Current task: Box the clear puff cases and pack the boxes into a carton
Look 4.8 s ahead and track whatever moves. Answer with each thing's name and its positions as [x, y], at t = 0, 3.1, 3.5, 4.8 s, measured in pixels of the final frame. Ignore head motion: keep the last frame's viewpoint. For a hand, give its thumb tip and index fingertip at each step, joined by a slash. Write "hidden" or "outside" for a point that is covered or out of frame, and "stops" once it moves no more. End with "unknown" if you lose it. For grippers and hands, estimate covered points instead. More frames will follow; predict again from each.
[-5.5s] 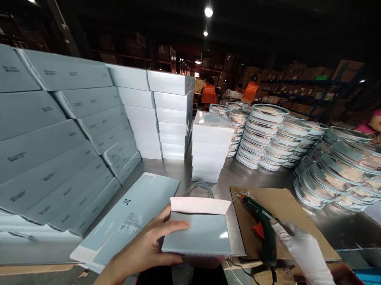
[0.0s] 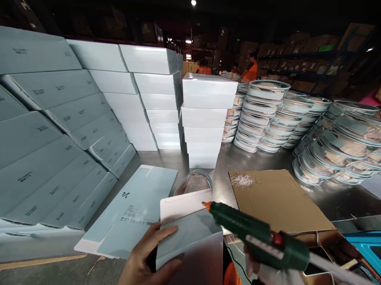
green hot glue gun: [259, 237] [271, 212] [271, 212] [218, 218]
light blue product box: [190, 237] [194, 213] [192, 214] [201, 201]
small stack of clear puff cases: [193, 184] [192, 203] hidden hidden
left hand: [175, 253]/[174, 228] [173, 233]/[168, 193] [161, 215]/[167, 207] [194, 212]/[196, 192]
right hand: [247, 249]/[249, 249] [239, 205]/[234, 193] [214, 213]/[219, 188] [212, 229]/[216, 235]

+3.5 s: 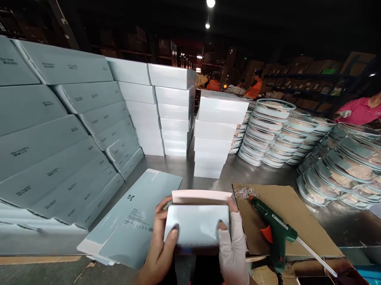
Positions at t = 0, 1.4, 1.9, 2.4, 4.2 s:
green hot glue gun: [276, 227] [229, 230] hidden hidden [265, 231]
light blue product box: [198, 224] [208, 212] [206, 216] [200, 221] [337, 30]
left hand: [169, 222]/[174, 214] [201, 223]/[203, 203] [196, 223]/[195, 202] [183, 240]/[190, 215] [196, 156]/[187, 141]
right hand: [220, 225]/[226, 201] [220, 241]/[223, 249] unknown

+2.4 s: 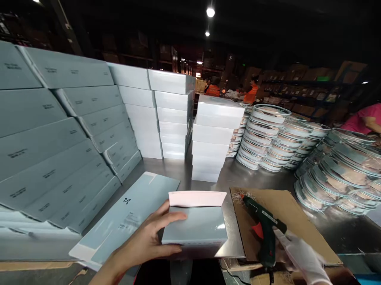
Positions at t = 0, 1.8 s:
light blue product box: [195, 224] [318, 44]
left hand: [178, 244]/[185, 218] [190, 159]/[183, 144]

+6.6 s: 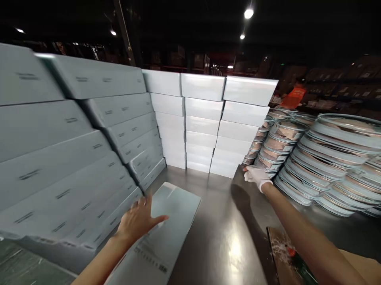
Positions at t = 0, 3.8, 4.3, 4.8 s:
green hot glue gun: [302, 269] hidden hidden outside
light blue product box: [161, 237] outside outside outside
left hand: [165, 211]/[152, 196] outside outside outside

